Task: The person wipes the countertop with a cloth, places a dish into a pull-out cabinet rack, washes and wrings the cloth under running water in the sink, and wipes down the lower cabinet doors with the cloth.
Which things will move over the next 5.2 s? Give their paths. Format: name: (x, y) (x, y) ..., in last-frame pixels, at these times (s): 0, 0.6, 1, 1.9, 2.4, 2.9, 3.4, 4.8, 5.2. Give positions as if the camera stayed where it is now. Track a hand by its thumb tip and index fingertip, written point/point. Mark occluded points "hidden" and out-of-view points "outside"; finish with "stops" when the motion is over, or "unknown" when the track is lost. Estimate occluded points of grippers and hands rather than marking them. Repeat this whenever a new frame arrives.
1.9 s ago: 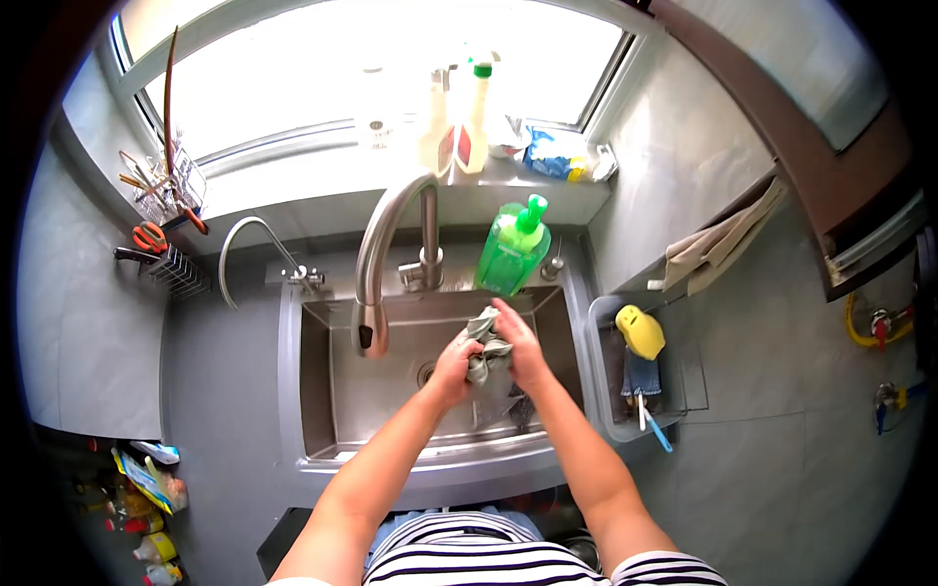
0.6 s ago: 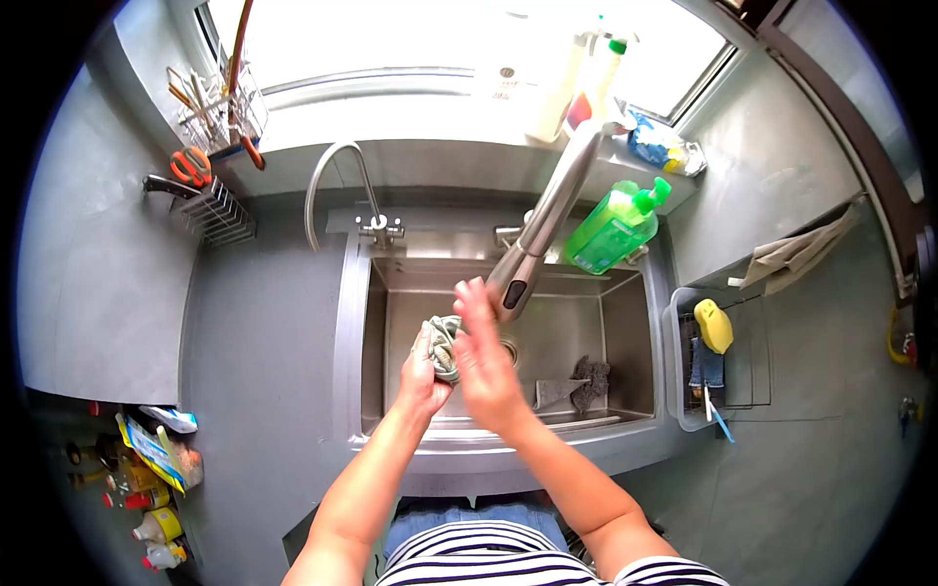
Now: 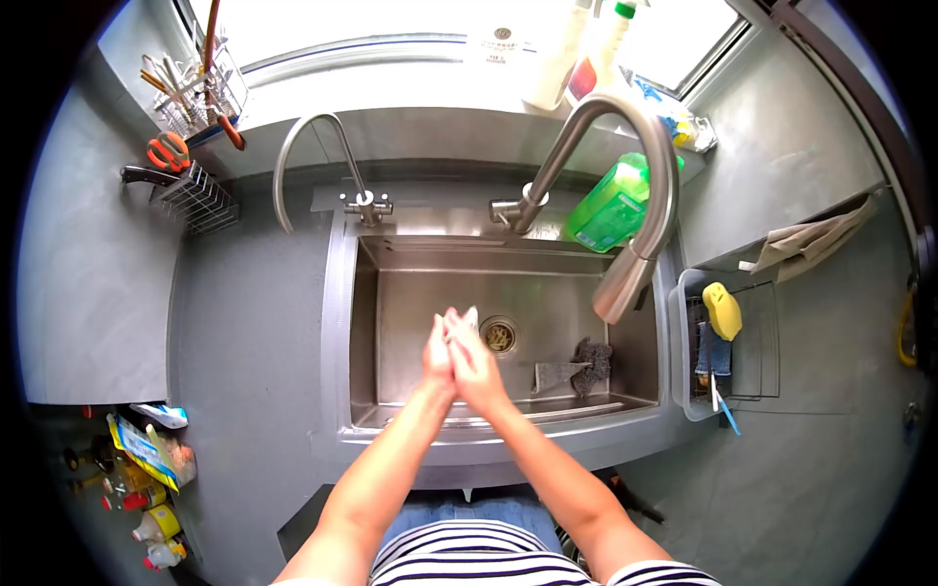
gray-green cloth: (463, 337) (449, 338) (449, 362) (455, 356) (433, 334) (440, 345) (446, 355) (452, 345) (460, 353)
left hand: (439, 315)/(461, 306) (434, 335)/(467, 339) (442, 332)/(451, 343) (453, 327)/(469, 336) (437, 332)/(456, 332) (449, 325)/(456, 338) (442, 323)/(448, 334) (442, 334)/(453, 326) (455, 327)/(462, 343)
right hand: (452, 347)/(446, 323) (434, 341)/(441, 329) (447, 329)/(446, 342) (453, 323)/(459, 338) (435, 358)/(438, 337) (438, 335)/(443, 338) (414, 378)/(427, 376) (458, 327)/(467, 309) (469, 318)/(471, 334)

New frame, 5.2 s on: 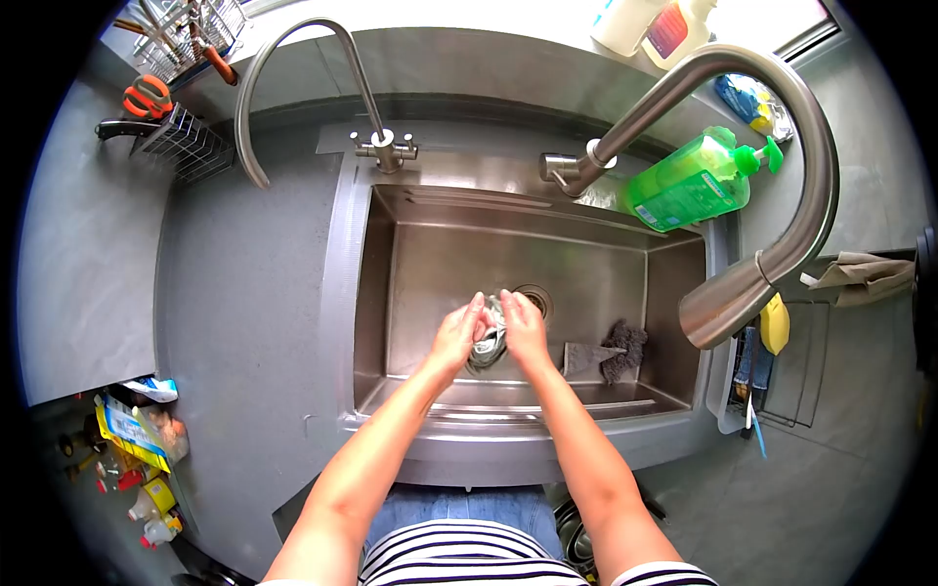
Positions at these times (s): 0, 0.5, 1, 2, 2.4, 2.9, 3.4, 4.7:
gray-green cloth: (488, 335) (495, 322) (473, 342) (469, 344) (491, 332) (487, 356) (469, 336) (481, 352)
left hand: (486, 305)/(491, 323) (480, 339)/(488, 310) (453, 308)/(460, 305) (476, 301)/(488, 320) (472, 346)/(466, 345) (482, 297)/(484, 320) (452, 300)/(463, 306) (478, 305)/(494, 317)
right hand: (503, 293)/(502, 312) (517, 297)/(513, 291) (509, 318)/(512, 313) (451, 338)/(464, 334) (509, 332)/(520, 334) (474, 308)/(483, 319) (480, 330)/(492, 338) (479, 297)/(490, 320)

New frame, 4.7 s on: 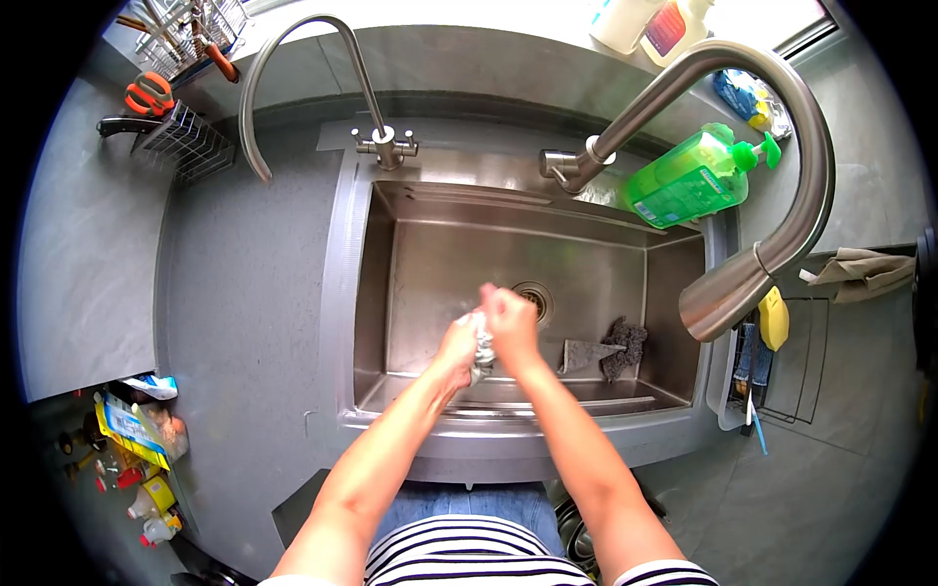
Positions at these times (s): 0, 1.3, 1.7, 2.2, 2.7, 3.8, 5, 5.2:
gray-green cloth: (481, 347) (493, 308) (481, 332) (497, 309) (476, 316) (495, 310) (563, 342) (557, 361)
left hand: (478, 301)/(494, 313) (470, 326)/(473, 314) (474, 283)/(486, 294) (489, 336)/(492, 322) (482, 280)/(494, 294) (502, 316)/(503, 284) (557, 324)/(563, 326) (559, 322)/(563, 329)
right hand: (479, 292)/(490, 315) (521, 291)/(521, 291) (473, 281)/(483, 293) (523, 297)/(520, 287) (466, 281)/(481, 286) (511, 258)/(505, 262) (557, 355)/(569, 339) (549, 377)/(561, 360)

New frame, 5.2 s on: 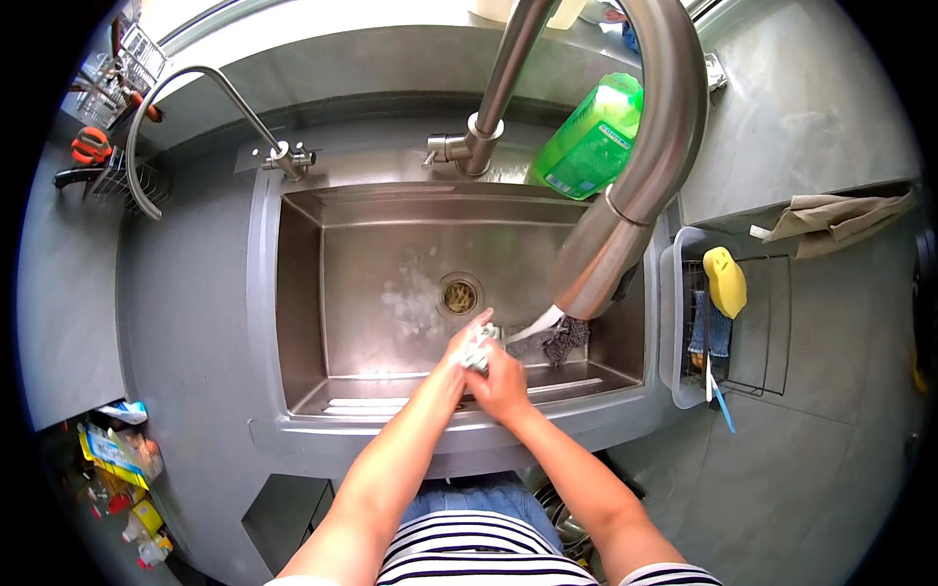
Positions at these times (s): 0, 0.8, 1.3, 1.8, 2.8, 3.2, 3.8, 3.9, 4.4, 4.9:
gray-green cloth: (478, 350) (505, 336) (495, 352) (514, 349) (495, 366) (509, 353) (505, 366) (510, 376) (491, 401) (475, 382)
left hand: (482, 310)/(488, 317) (494, 319)/(512, 323) (488, 315)/(512, 324) (510, 332)/(514, 327) (487, 315)/(503, 314) (507, 315)/(521, 321) (507, 359)/(496, 357) (514, 373)/(501, 365) (508, 391)/(502, 382) (483, 361)/(475, 370)
right hand: (463, 368)/(475, 350) (503, 330)/(503, 315) (494, 361)/(493, 337) (521, 316)/(510, 316) (503, 345)/(502, 326) (506, 348)/(515, 330) (524, 358)/(532, 362) (538, 375)/(547, 379) (488, 442)/(498, 435) (492, 411)/(530, 373)

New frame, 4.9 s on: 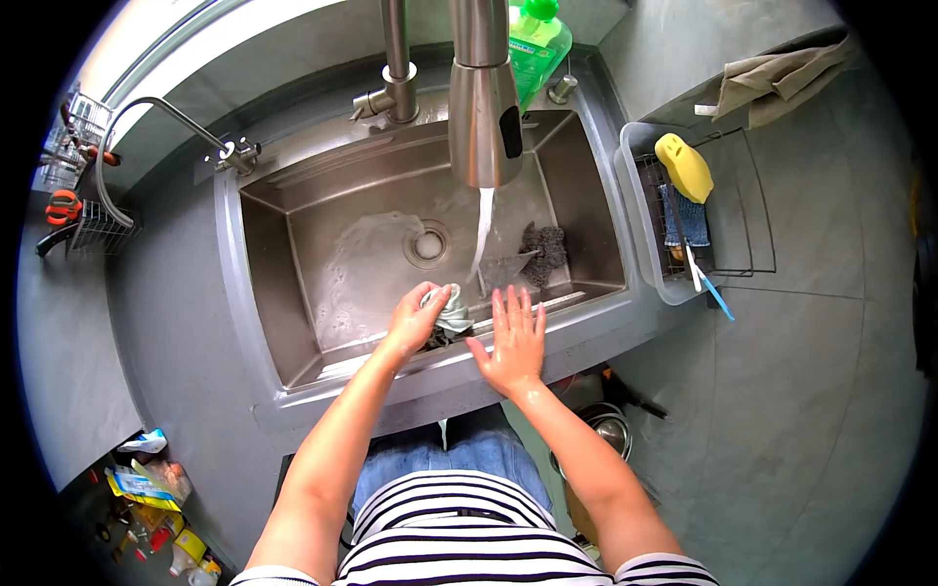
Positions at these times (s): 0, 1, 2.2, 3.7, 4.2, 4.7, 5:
gray-green cloth: (447, 312) (456, 295) (477, 281) hidden (482, 264) (461, 265) (477, 268)
left hand: (449, 288)/(446, 301) (433, 268)/(447, 265) (467, 239)/(484, 249) (502, 295)/(498, 284) (484, 271)/(471, 237) (453, 241)/(476, 251) (448, 237)/(466, 238)
right hand: (471, 338)/(499, 291) (475, 274)/(465, 272) (477, 255)/(480, 254) (458, 249)/(448, 237) (496, 222)/(488, 223) (451, 287)/(454, 277) (477, 241)/(468, 241)

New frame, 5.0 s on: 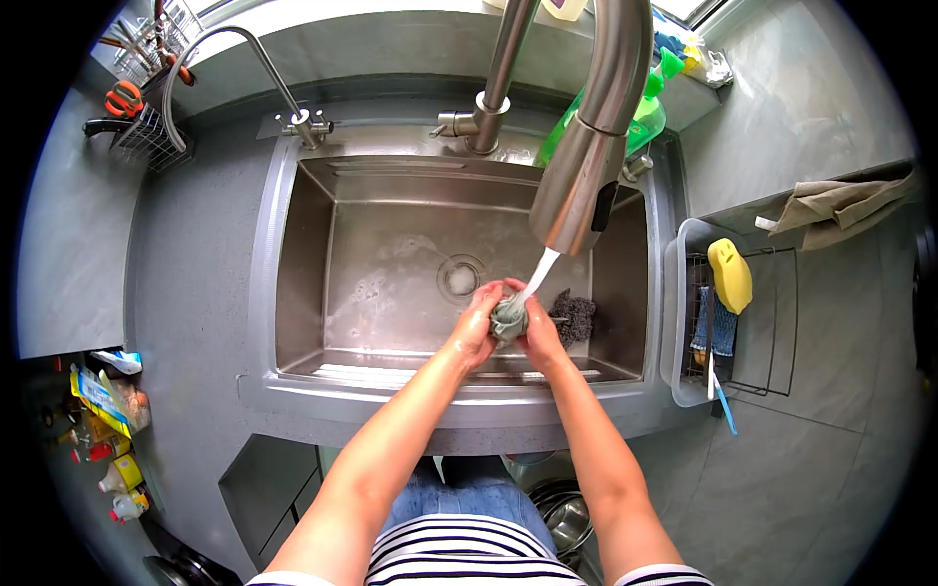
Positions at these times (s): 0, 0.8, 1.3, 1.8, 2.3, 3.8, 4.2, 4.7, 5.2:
gray-green cloth: (507, 319) (507, 321) (501, 302) (498, 324) (493, 318) (500, 313) (495, 300) (505, 324) (506, 332)
left hand: (489, 281)/(506, 287) (513, 296)/(502, 296) (481, 295)/(490, 294) (492, 288)/(513, 294) (491, 280)/(511, 295) (477, 303)/(484, 297) (479, 294)/(491, 302) (496, 289)/(519, 302) (507, 299)/(514, 292)
right hand: (516, 294)/(507, 291) (524, 284)/(513, 291) (507, 301)/(514, 294) (499, 284)/(499, 294) (497, 303)/(502, 303) (536, 297)/(532, 296) (472, 328)/(483, 322) (509, 306)/(519, 303) (520, 300)/(509, 301)

